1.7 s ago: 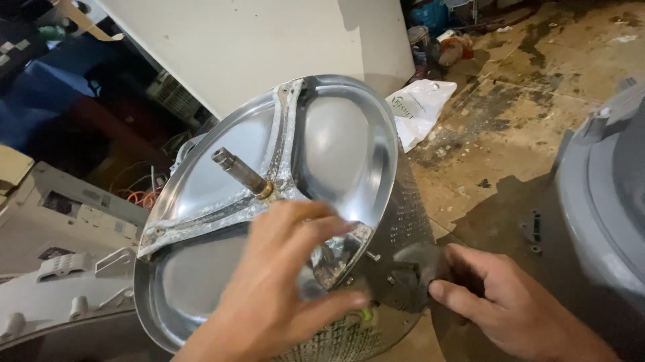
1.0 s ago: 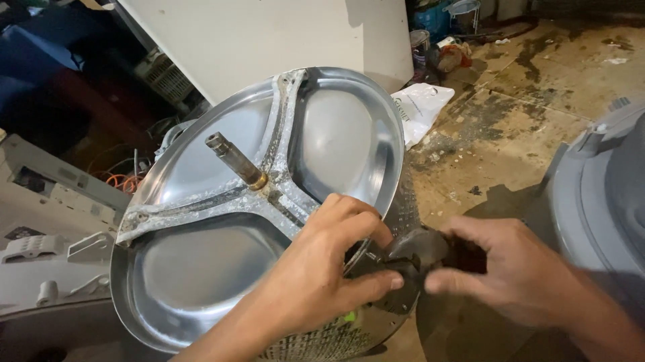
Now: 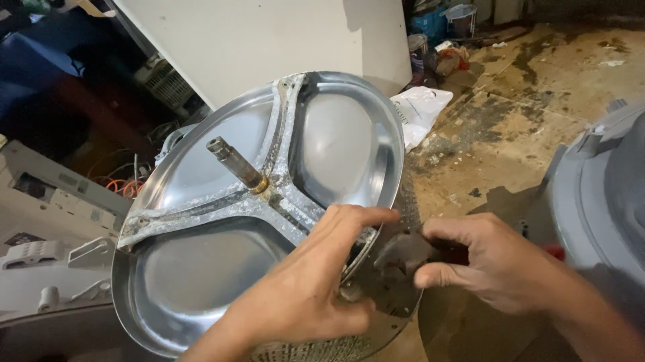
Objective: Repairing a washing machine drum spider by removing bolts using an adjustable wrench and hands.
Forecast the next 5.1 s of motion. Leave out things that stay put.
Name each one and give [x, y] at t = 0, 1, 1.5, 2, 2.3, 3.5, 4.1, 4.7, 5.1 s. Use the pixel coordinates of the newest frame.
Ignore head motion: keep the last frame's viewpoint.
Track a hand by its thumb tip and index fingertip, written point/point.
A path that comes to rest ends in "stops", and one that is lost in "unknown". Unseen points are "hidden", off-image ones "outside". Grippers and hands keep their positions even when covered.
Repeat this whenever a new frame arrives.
adjustable wrench with red handle: [428, 252] [431, 249] [418, 255] [399, 291] [399, 300] [447, 249] [437, 254] [466, 274] hidden
left hand: [358, 309]/[394, 216] [366, 301]/[361, 225] [378, 285]/[385, 212] [382, 299]/[389, 216] [374, 293]/[376, 214] [358, 272]/[378, 229] [383, 276]/[379, 243] [344, 321]/[354, 251] [335, 311]/[344, 241]
right hand: [416, 283]/[443, 270] [416, 278]/[418, 270] [409, 282]/[416, 276] [399, 299]/[391, 292] [416, 310]/[381, 302] [421, 277]/[434, 264] [437, 275]/[436, 276] [437, 287]/[458, 261] [384, 292]/[393, 266]

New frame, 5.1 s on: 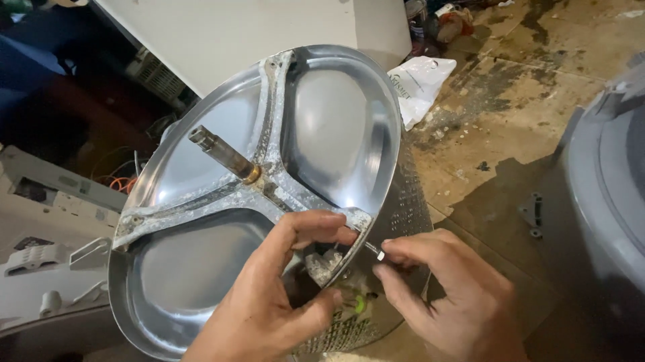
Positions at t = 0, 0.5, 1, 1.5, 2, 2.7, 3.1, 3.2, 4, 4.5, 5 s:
left hand: [333, 301]/[338, 225] [331, 304]/[339, 228] [328, 303]/[341, 230] [329, 295]/[338, 231] [325, 296]/[338, 229] [324, 298]/[337, 229] [322, 300]/[334, 227] [323, 299]/[335, 228] [325, 299]/[336, 235] [324, 303]/[337, 238] [359, 292]/[354, 218]
right hand: [387, 275]/[395, 248] [380, 268]/[390, 257] [380, 260]/[390, 268] [372, 263]/[391, 247] [377, 262]/[391, 245] [374, 269]/[388, 237] [375, 258]/[389, 248] [375, 253]/[391, 250] [387, 263]/[384, 244] [387, 248]/[387, 279] [423, 253]/[418, 252]

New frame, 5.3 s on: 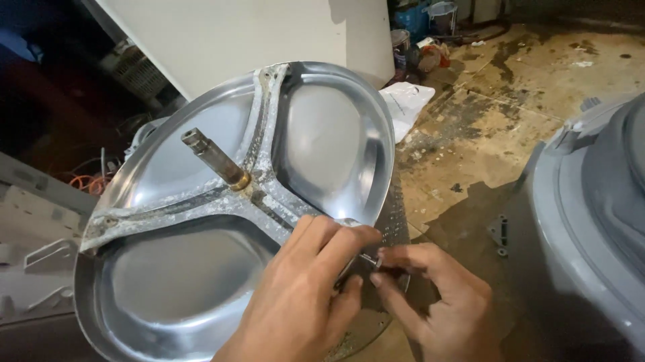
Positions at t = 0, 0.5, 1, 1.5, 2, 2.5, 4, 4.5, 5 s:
adjustable wrench with red handle: hidden hidden hidden hidden hidden hidden hidden [489, 335] [448, 302]
silver hex bolt: [371, 259] [374, 259] [372, 263] [366, 264] [364, 266] [364, 268] [375, 277] hidden hidden
left hand: [352, 286]/[376, 237] [353, 286]/[368, 234] [336, 317]/[350, 232] [333, 312]/[339, 279] [335, 310]/[342, 267] [337, 311]/[347, 266] [366, 295]/[379, 268] [379, 297]/[378, 271] [373, 294]/[381, 271]
right hand: [377, 284]/[390, 253] [370, 275]/[389, 264] [367, 287]/[380, 265] [366, 275]/[379, 268] [359, 278]/[375, 266] [369, 282]/[376, 260] [386, 282]/[389, 283] outside/[449, 361] unknown

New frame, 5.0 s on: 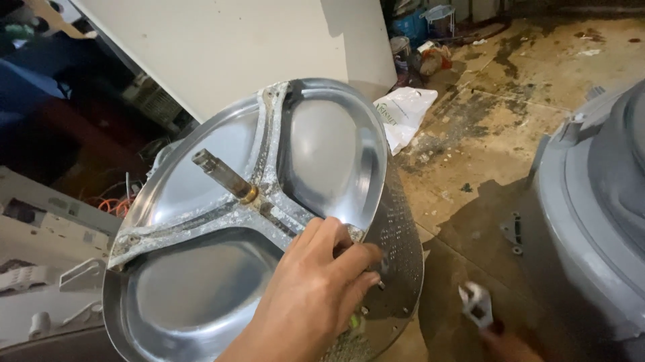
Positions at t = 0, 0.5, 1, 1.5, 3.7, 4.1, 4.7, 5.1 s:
adjustable wrench with red handle: [446, 291] [426, 275] [423, 268] [417, 264] [479, 235] [424, 242] [424, 249] [430, 253]
silver hex bolt: hidden hidden [371, 263] [371, 263] [371, 263] [371, 263] [371, 263] [401, 249]
left hand: [372, 284]/[378, 263] [360, 276]/[378, 255] [365, 275]/[377, 254] [361, 277]/[383, 241] unknown

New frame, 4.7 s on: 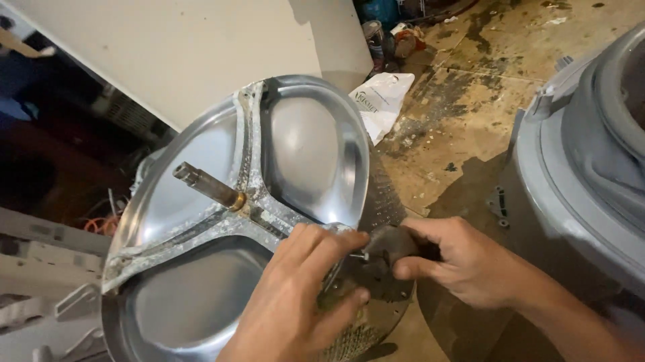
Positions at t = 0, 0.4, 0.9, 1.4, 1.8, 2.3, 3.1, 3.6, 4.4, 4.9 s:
adjustable wrench with red handle: [401, 246] [406, 251] [410, 248] [403, 315] [389, 345] [377, 348] [375, 351] [376, 346] [387, 337] hidden
silver hex bolt: [359, 255] [365, 256] hidden hidden hidden hidden hidden outside hidden hidden
left hand: [355, 300]/[363, 240] [365, 282]/[376, 236] [366, 271]/[374, 241] [392, 336]/[381, 325] outside outside outside/[314, 358] outside [291, 335]/[295, 349] [274, 349]/[276, 356]
right hand: [394, 273]/[402, 267] [400, 278]/[410, 270] [414, 283]/[422, 270] [415, 357]/[388, 327] outside/[385, 317] outside/[382, 316] outside outside/[358, 345] [391, 351]/[383, 350] [468, 287]/[449, 277]

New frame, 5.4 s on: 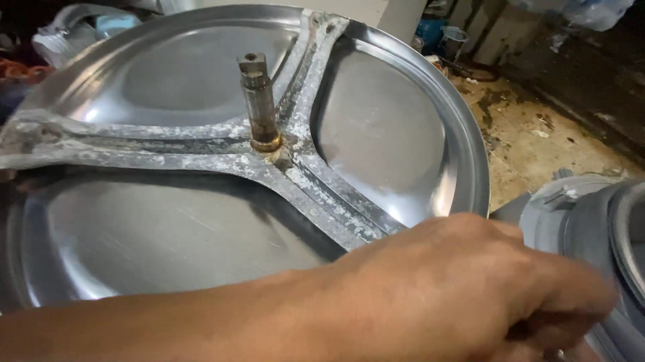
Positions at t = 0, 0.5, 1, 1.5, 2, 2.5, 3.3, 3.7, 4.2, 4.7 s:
silver hex bolt: hidden [519, 314] [483, 306] [473, 308] [483, 309] hidden hidden [476, 323] [482, 312] [468, 314]
left hand: [516, 329]/[528, 334] [485, 276]/[514, 262] [490, 303]/[533, 269] [476, 316]/[526, 275] [505, 329]/[551, 308] outside/[550, 318] [481, 355]/[558, 323] [499, 345]/[547, 322] outside/[583, 285] outside/[577, 282]
right hand: [588, 339]/[564, 320] [542, 340]/[511, 331] [494, 337]/[490, 322] [488, 330]/[485, 349] [507, 322]/[501, 326] [501, 332]/[495, 322] [506, 322]/[484, 328] [473, 343]/[487, 318] [491, 334]/[489, 330] [483, 359]/[498, 314]

